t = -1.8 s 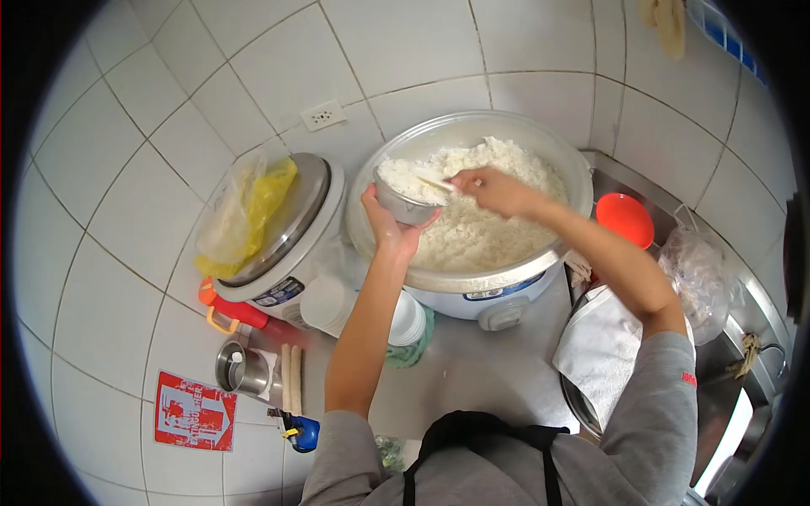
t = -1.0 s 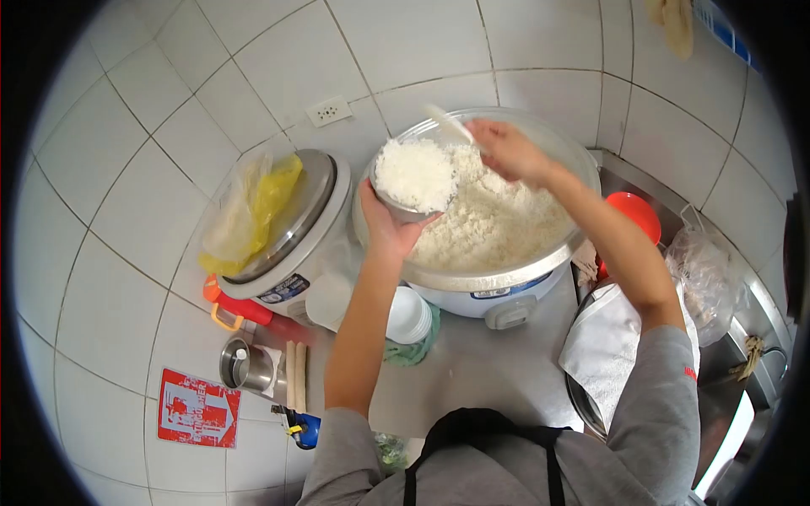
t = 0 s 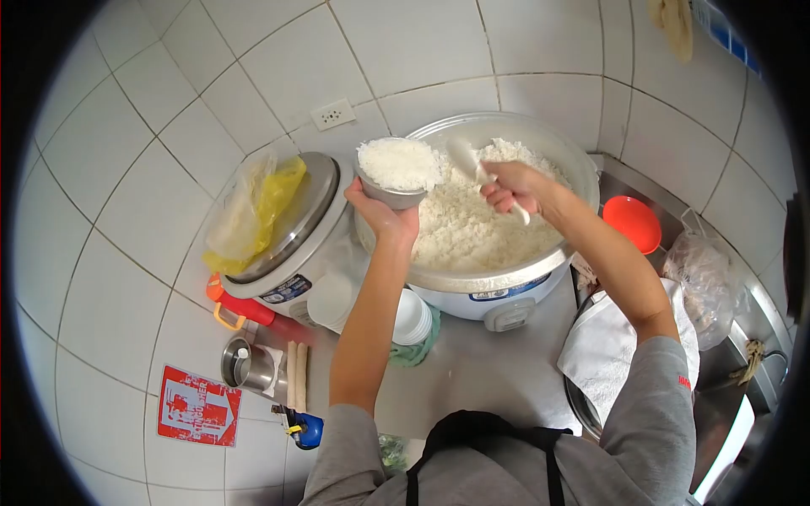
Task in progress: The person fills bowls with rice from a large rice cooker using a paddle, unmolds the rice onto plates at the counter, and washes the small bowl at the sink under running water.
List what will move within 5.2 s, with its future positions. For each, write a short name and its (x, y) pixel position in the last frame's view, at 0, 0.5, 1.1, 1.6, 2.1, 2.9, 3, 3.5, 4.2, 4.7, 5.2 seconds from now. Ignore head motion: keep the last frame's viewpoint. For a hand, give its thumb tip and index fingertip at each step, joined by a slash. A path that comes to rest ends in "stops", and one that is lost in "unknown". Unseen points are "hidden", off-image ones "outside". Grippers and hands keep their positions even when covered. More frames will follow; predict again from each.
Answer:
small metal bowl: (397, 173) (387, 170) (391, 188) (407, 199) (393, 338) (493, 382) stops
small metal bowl: hidden hidden hidden hidden hidden hidden hidden hidden (220, 358) (220, 371) (260, 454)
white rice paddle: (480, 173) (471, 195) (405, 181) (446, 150) (472, 293) (499, 346) (454, 353) (370, 354) (342, 352) (357, 348) (416, 208)
left hand: (356, 179)/(377, 153) (348, 182)/(354, 156) (358, 193)/(362, 173) (366, 206)/(387, 177) (353, 349)/(379, 316) (239, 375)/(241, 374) (220, 364)/(220, 364) (230, 362)/(227, 356) (218, 368)/(212, 354) (221, 387)/(208, 374) (258, 462)/(250, 460)
right hand: (476, 162)/(461, 173) (477, 184)/(470, 197) (430, 193)/(419, 184) (459, 159)/(451, 169) (471, 330)/(479, 316) (493, 372)/(496, 363) (448, 376)/(457, 365) (362, 378)/(382, 363) (337, 378)/(354, 361) (356, 377)/(366, 364) (423, 244)/(447, 245)

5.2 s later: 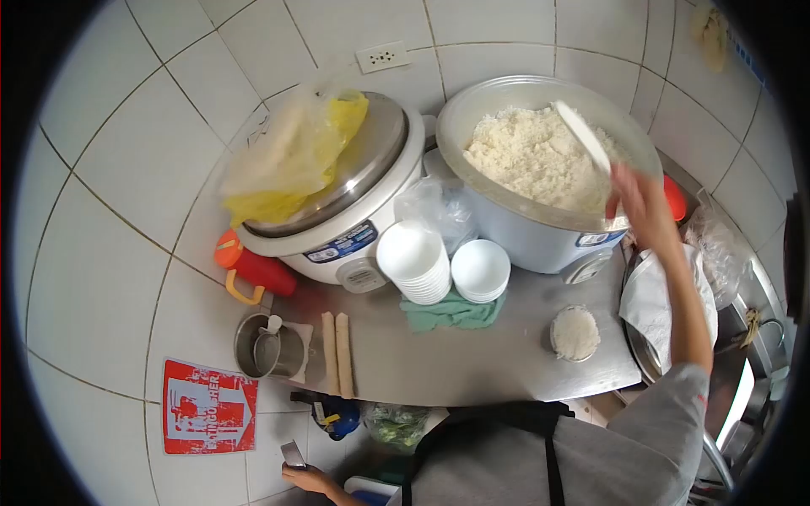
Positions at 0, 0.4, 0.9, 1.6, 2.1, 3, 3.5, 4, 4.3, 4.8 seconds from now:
small metal bowl: (292, 455) (316, 460) (326, 461) (323, 458) (325, 468) (289, 461) (254, 429) (566, 139) (549, 129) (500, 119)
white rice paddle: (587, 139) (554, 103) (588, 161) (589, 148) (566, 136) (576, 155) (582, 168) (573, 102) (570, 114) (547, 100)
left hand: (292, 466)/(282, 465) (313, 472)/(308, 468) (326, 474)/(317, 470) (326, 468)/(312, 467) (324, 480)/(314, 477) (291, 476)/(273, 470) (258, 445)/(226, 444) (558, 128)/(551, 127) (546, 126)/(532, 115) (500, 129)/(466, 108)
right hand: (610, 171)/(603, 180) (560, 93)/(551, 90) (602, 151)/(590, 151) (607, 140)/(596, 141) (576, 131)/(568, 130) (600, 200)/(586, 201) (602, 175)/(598, 175) (587, 90)/(580, 84) (585, 106)/(566, 101) (561, 94)/(555, 93)

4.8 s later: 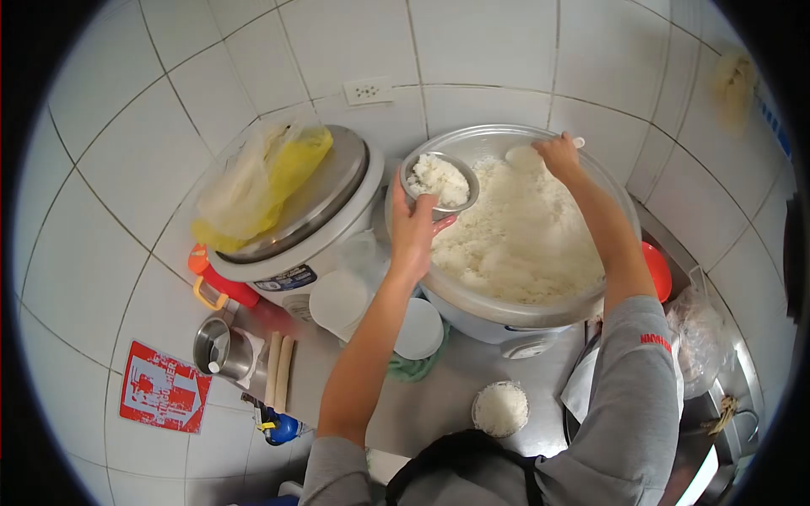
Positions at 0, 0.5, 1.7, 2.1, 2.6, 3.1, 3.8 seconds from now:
small metal bowl: (439, 183) (434, 179) (485, 203) (471, 201) (454, 184) (462, 191) (429, 172)
white rice paddle: (529, 156) (511, 218) (563, 231) (567, 180) (629, 219) (605, 237) hidden
left hand: (433, 197)/(407, 168) (430, 196)/(399, 167) (493, 196)/(485, 187) (465, 203)/(451, 178) (448, 195)/(423, 169) (464, 197)/(442, 173) (434, 191)/(393, 170)
right hand: (546, 150)/(540, 148) (529, 215)/(520, 207) (520, 215)/(521, 196) (589, 180)/(577, 173) (598, 242)/(592, 240) (558, 255)/(558, 248) (494, 245)/(496, 249)

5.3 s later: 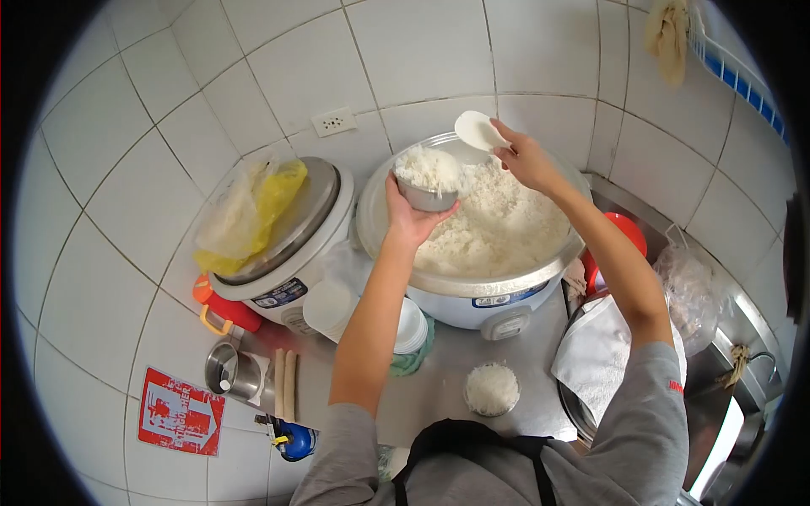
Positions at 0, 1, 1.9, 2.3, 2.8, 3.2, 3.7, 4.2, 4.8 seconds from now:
small metal bowl: (428, 180) (413, 192) (422, 196) (401, 186) (417, 178) (423, 197) (403, 194) (306, 311) (259, 477)
white rice paddle: (482, 133) (424, 175) (427, 149) (421, 185) (435, 161) (422, 175) (460, 203) (333, 255) (215, 371)
left hand: (393, 171)/(425, 164) (380, 178)/(409, 170) (389, 176)/(422, 173) (366, 177)/(394, 162) (380, 169)/(408, 150) (387, 186)/(417, 176) (368, 206)/(365, 187) (268, 342)/(281, 300) (238, 490)/(253, 460)
right hand: (497, 146)/(492, 128) (456, 183)/(448, 183) (456, 154)/(443, 155) (445, 202)/(432, 194) (451, 175)/(448, 175) (442, 177)/(436, 177) (472, 207)/(460, 222) (344, 275)/(332, 263) (214, 372)/(210, 365)

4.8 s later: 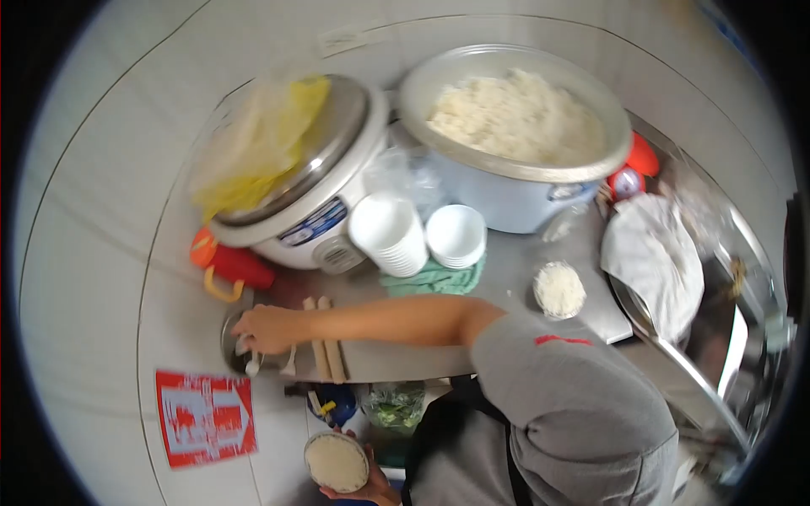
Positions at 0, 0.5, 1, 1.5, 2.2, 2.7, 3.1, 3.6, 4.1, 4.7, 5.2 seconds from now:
small metal bowl: (558, 291) (558, 291) (558, 291) (558, 291) (558, 291) (646, 338) (703, 480) hidden hidden hidden hidden
small metal bowl: (337, 462) (376, 376) (441, 338) (424, 335) (504, 286) (618, 334) (712, 453) hidden hidden hidden hidden
rice cooker lid with white cloth: (653, 268) (651, 262) (684, 237) (515, 103) (532, 106) (532, 106) hidden hidden hidden hidden hidden
left hand: (319, 489)/(320, 444) (345, 400)/(367, 347) (404, 355)/(430, 308) (385, 349)/(412, 309) (474, 264)/(509, 266) (616, 306)/(633, 313) (729, 433)/(717, 452) unknown
right hand: (249, 344)/(240, 337) (676, 264)/(681, 245) (726, 240)/(731, 225) (534, 56)/(524, 41) (621, 281)/(608, 285) (672, 351)/(662, 332) (701, 490)/(710, 473) unknown

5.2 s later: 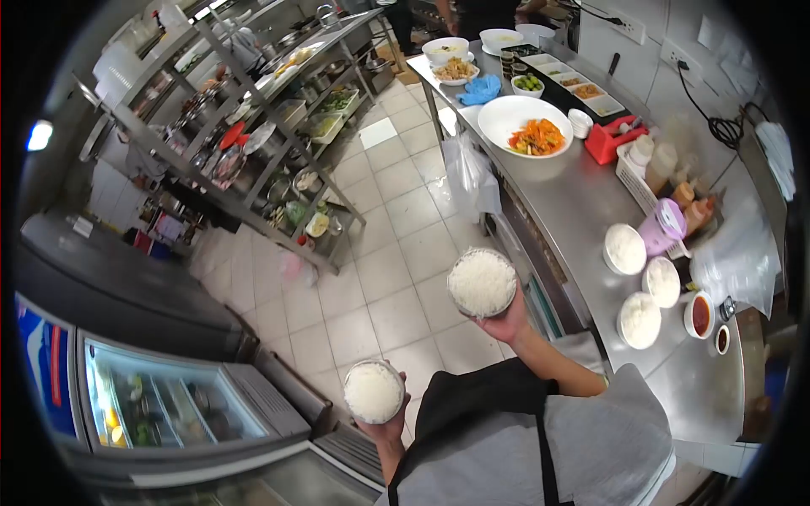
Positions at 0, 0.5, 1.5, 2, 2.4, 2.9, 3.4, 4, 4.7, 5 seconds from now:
small metal bowl: (482, 282) (482, 137) (506, 99) hidden hidden hidden (512, 121) stops
small metal bowl: (373, 391) (330, 210) (416, 85) (362, 64) (310, 65) (258, 71) hidden hidden (382, 65) (414, 73)
left hand: (347, 396)/(369, 368) (313, 203)/(337, 197) (411, 74)/(424, 80) (351, 62)/(368, 60) unknown
right hand: (513, 267)/(479, 262) (505, 134)/(486, 123) (498, 101)/(515, 97) (493, 100)/(505, 102) unknown

